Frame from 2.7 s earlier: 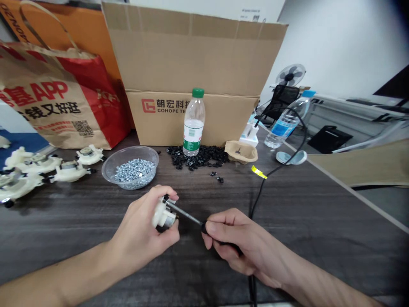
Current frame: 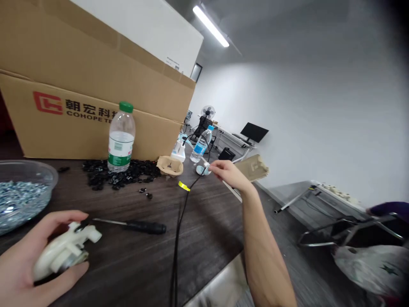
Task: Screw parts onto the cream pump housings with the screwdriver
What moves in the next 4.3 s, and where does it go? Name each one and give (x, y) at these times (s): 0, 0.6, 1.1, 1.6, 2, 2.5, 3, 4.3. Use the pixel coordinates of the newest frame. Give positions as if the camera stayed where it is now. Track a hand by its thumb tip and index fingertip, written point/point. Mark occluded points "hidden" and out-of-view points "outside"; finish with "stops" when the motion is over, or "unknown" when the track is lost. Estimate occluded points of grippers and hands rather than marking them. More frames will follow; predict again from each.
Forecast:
cream pump housing with motor: hidden (65, 247) (66, 244) (55, 246) (51, 257) (53, 253) (55, 254) (55, 260)
black-handled screwdriver: (131, 225) (131, 225) (131, 225) (140, 212) (141, 209) (123, 237) (123, 239) (128, 233)
white earbud: (207, 165) (205, 187) stops
right hand: (206, 166)/(209, 174) (212, 179)/(214, 180) (154, 213)/(160, 208) (149, 213)/(146, 213) (140, 218)/(140, 215) (136, 239)/(120, 235) (133, 242)/(122, 238) (140, 238)/(126, 237)

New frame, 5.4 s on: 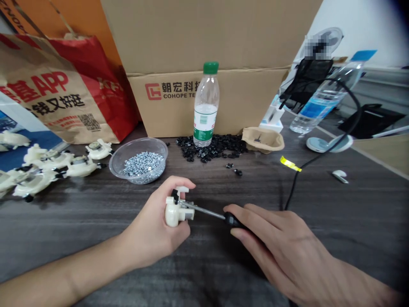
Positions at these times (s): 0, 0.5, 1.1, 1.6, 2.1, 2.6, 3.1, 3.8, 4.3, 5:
cream pump housing with motor: (178, 209) (179, 213) (181, 213) (181, 209) (179, 214) (188, 218) (196, 253) (193, 267) (196, 244) (203, 213)
black-handled screwdriver: (229, 218) (229, 227) (231, 225) (231, 225) (229, 231) (248, 202) (238, 249) (258, 298) (263, 231) (233, 192)
left hand: (181, 224)/(192, 190) (176, 228)/(194, 198) (177, 230)/(196, 197) (183, 234)/(197, 197) (177, 234)/(195, 198) (202, 253)/(207, 212) (207, 223)/(207, 248) (211, 245)/(194, 268) (203, 221)/(208, 240) (196, 240)/(185, 220)
right hand: (244, 229)/(225, 212) (250, 232)/(239, 243) (234, 228)/(235, 243) (245, 241)/(229, 224) (235, 232)/(235, 251) (236, 216)/(244, 216) (230, 259)/(216, 242) (245, 278)/(218, 273) (237, 224)/(230, 217) (242, 179)/(237, 167)

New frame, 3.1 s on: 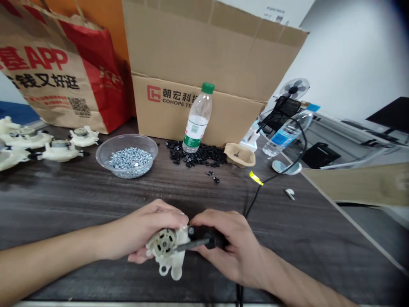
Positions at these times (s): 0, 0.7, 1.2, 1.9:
cream pump housing with motor: (167, 247) (164, 258) (170, 239) (180, 211)
black-handled screwdriver: (206, 240) (214, 278) (226, 227) (209, 195)
left hand: (184, 216)/(181, 239) (185, 234)/(167, 252) (181, 213)/(182, 230) (172, 229)/(165, 212)
right hand: (198, 247)/(189, 232) (207, 261)/(187, 256) (208, 219)/(203, 213) (219, 184)/(216, 174)

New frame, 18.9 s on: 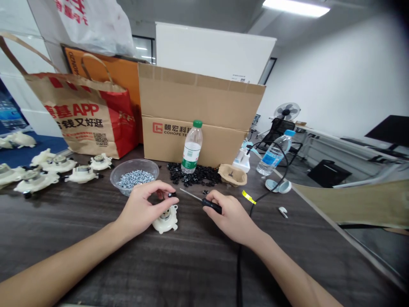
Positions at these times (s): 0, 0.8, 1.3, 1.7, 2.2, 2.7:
cream pump housing with motor: (166, 219) (166, 219) (166, 219) (166, 219) (167, 210) (163, 214)
black-handled screwdriver: (204, 202) (194, 219) (205, 221) (208, 229) (240, 190) (223, 196)
small black clip with screw: (172, 195) (182, 209) (190, 220) (195, 218) (225, 186) (212, 193)
right hand: (208, 205)/(207, 204) (184, 230)/(189, 234) (194, 223)/(190, 221) (200, 224)/(194, 220) (225, 188)/(229, 189) (213, 197)/(216, 197)

